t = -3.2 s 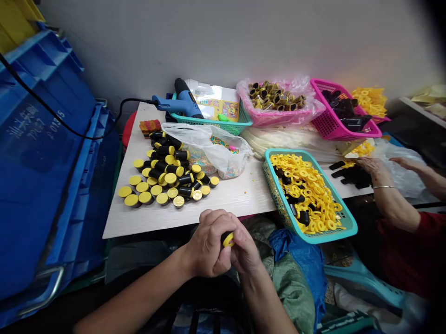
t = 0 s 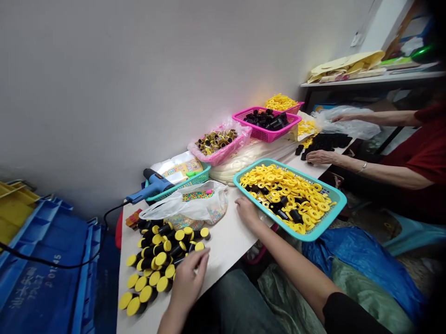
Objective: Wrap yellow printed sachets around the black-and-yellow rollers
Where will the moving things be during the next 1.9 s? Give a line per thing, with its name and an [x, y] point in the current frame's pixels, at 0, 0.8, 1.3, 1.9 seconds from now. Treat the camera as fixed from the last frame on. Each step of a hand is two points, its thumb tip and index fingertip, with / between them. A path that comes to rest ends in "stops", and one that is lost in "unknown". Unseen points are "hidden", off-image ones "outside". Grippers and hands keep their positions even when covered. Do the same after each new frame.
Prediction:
left hand: [206, 257]/[210, 252] [196, 287]/[203, 279] [155, 290]/[157, 276] [144, 291]/[134, 281]
right hand: [239, 202]/[234, 203] [248, 224]/[242, 226] [191, 221]/[188, 213] [207, 238]/[202, 227]

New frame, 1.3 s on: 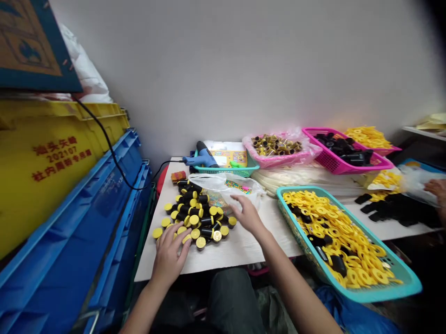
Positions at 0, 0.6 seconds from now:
left hand: [189, 239]/[192, 230] [173, 234]/[168, 222]
right hand: [232, 203]/[231, 195] [234, 225]/[234, 213]

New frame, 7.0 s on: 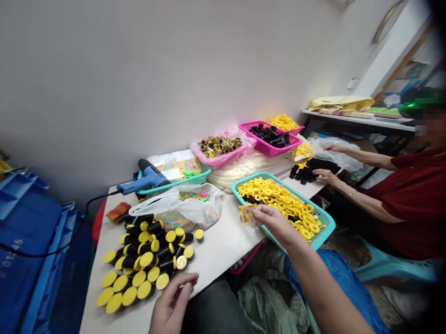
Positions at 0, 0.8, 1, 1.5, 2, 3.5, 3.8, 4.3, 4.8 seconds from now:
black-and-yellow roller: [199, 236] [199, 236] [198, 237] [187, 276] [187, 286] [194, 289] [223, 222] [224, 204] [224, 204]
yellow printed sachet: [246, 213] [164, 304] [152, 303] [154, 298] [158, 301] [188, 291] [222, 222] [224, 204] [224, 204]
left hand: [194, 278]/[198, 273] [176, 297]/[171, 286] [165, 293]/[163, 287] [164, 288]/[170, 283] [170, 285]/[176, 284] [202, 294]/[204, 278] [177, 265]/[180, 255] [172, 270]/[174, 260] [180, 276]/[184, 269]
right hand: [253, 212]/[254, 220] [188, 271]/[187, 263] [200, 243]/[191, 234] [190, 267]/[189, 271] [191, 277]/[190, 279] [207, 276]/[194, 271] [227, 235]/[228, 223] [255, 208]/[255, 208] [257, 210]/[257, 219]

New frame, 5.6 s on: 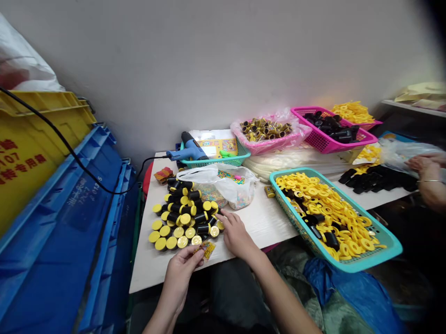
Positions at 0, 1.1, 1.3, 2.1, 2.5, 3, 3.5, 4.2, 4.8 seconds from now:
black-and-yellow roller: [220, 224] [225, 248] [216, 252] [237, 232] [270, 191] stops
yellow printed sachet: [208, 250] [216, 249] [212, 252] [236, 232] [270, 191] stops
yellow printed sachet: hidden hidden hidden hidden hidden hidden [228, 233] [207, 249] [190, 247]
yellow printed sachet: hidden hidden hidden hidden hidden hidden [240, 233] [233, 238] [233, 238]
left hand: [205, 250]/[204, 247] [212, 247]/[215, 240] [222, 259]/[217, 247] [229, 256]/[230, 237] [228, 255]/[231, 253] [224, 258]/[226, 257] [227, 232]/[220, 224] [211, 252]/[204, 240] [188, 247]/[189, 243]
right hand: [223, 230]/[214, 220] [226, 244]/[223, 243] [225, 255]/[217, 243] [238, 232]/[237, 228] [299, 204]/[295, 200] [305, 198]/[303, 205] [237, 225]/[240, 233] [208, 242]/[212, 235] [213, 234]/[207, 221]

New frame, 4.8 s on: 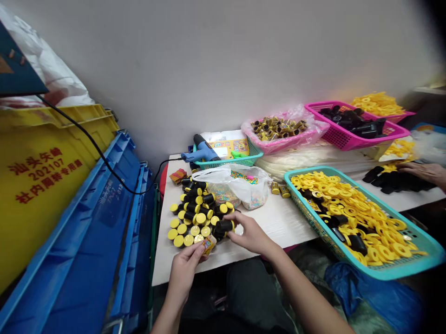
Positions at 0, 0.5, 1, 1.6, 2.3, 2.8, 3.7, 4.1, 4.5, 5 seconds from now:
black-and-yellow roller: [226, 225] [233, 249] [230, 256] [228, 260] [263, 217] [278, 196] stops
yellow printed sachet: [208, 245] [219, 254] [218, 256] [225, 261] [263, 217] [278, 196] stops
black-and-yellow roller: hidden hidden hidden hidden hidden hidden [239, 216] [246, 218] [232, 249] [231, 256]
yellow printed sachet: [250, 237] [250, 237] [250, 237] [250, 237] [250, 237] [252, 229] [216, 259] [213, 251] [219, 255] [224, 258]
left hand: [205, 245]/[206, 241] [218, 250]/[222, 251] [228, 261]/[224, 250] [236, 266]/[232, 255] [232, 253]/[237, 249] [242, 241]/[234, 231] [219, 255]/[216, 246] [211, 248]/[212, 245] [216, 248]/[218, 242] [230, 257]/[227, 244]
right hand: [229, 233]/[223, 220] [238, 255]/[231, 242] [232, 265]/[226, 248] [237, 254]/[228, 250] [255, 229]/[254, 222] [251, 229]/[250, 228] [243, 218]/[239, 213] [244, 222]/[242, 210] [236, 250]/[235, 240] [237, 251]/[233, 247]

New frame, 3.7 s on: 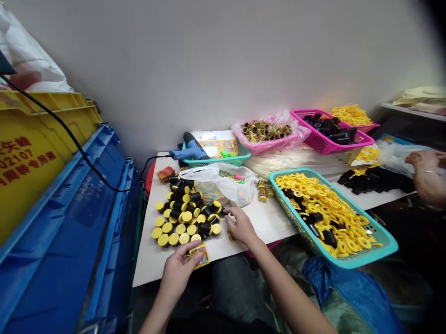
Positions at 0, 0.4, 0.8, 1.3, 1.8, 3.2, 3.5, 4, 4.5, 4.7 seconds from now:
black-and-yellow roller: [226, 214] [232, 216] [216, 245] [214, 252] [221, 253] [259, 213] stops
yellow printed sachet: [199, 255] [197, 247] [203, 251] [206, 253] [216, 254] [259, 213] stops
yellow printed sachet: [232, 235] [232, 235] [232, 235] [232, 235] [232, 235] [238, 227] [241, 233] [240, 218] [236, 245] [230, 245]
left hand: [203, 251]/[201, 243] [196, 244]/[197, 242] [200, 244]/[203, 239] [214, 252]/[212, 240] [224, 256]/[224, 246] [219, 255]/[223, 254] [227, 245]/[220, 231] [219, 243]/[221, 242] [225, 245]/[224, 238] [225, 242]/[221, 234]
right hand: [229, 216]/[225, 211] [230, 219]/[228, 208] [220, 246]/[220, 236] [221, 247]/[217, 243] [230, 248]/[219, 242] [237, 227]/[237, 227] [223, 251]/[221, 238] [240, 226]/[241, 231] [237, 249]/[236, 254] [233, 244]/[228, 239]

